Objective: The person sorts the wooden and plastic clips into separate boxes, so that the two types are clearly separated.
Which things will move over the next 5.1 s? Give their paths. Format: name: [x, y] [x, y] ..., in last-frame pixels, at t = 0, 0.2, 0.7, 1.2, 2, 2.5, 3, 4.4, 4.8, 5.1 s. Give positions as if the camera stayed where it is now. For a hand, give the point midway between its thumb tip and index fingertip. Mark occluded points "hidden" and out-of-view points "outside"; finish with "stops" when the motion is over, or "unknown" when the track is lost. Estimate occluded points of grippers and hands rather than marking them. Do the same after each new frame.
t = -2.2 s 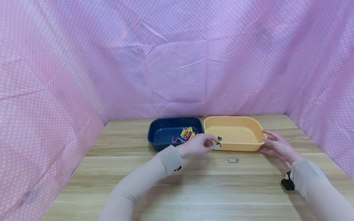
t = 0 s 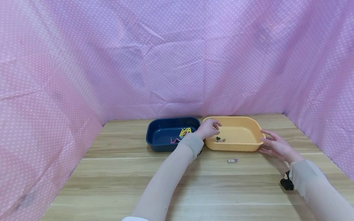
wooden clip with purple decoration: [232, 160] [232, 160] [232, 160] [232, 160] [232, 160] [232, 160] [232, 160] [234, 162] [234, 166] [234, 169]
left hand: [220, 130] [220, 130] [222, 131] [224, 134] [225, 143] [223, 148] [226, 152] [242, 168] [243, 172] [241, 174]

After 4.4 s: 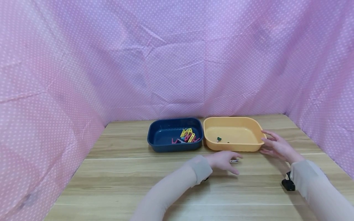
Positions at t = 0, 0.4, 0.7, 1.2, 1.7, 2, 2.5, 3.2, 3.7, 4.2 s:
wooden clip with purple decoration: [235, 161] [235, 166] [235, 169] [235, 170] [235, 171] [236, 172] [235, 162] [230, 148] [223, 134] hidden
left hand: [243, 168] [243, 172] [241, 174] [238, 175] [237, 176] [237, 177] [238, 168] [232, 152] [225, 137] unknown

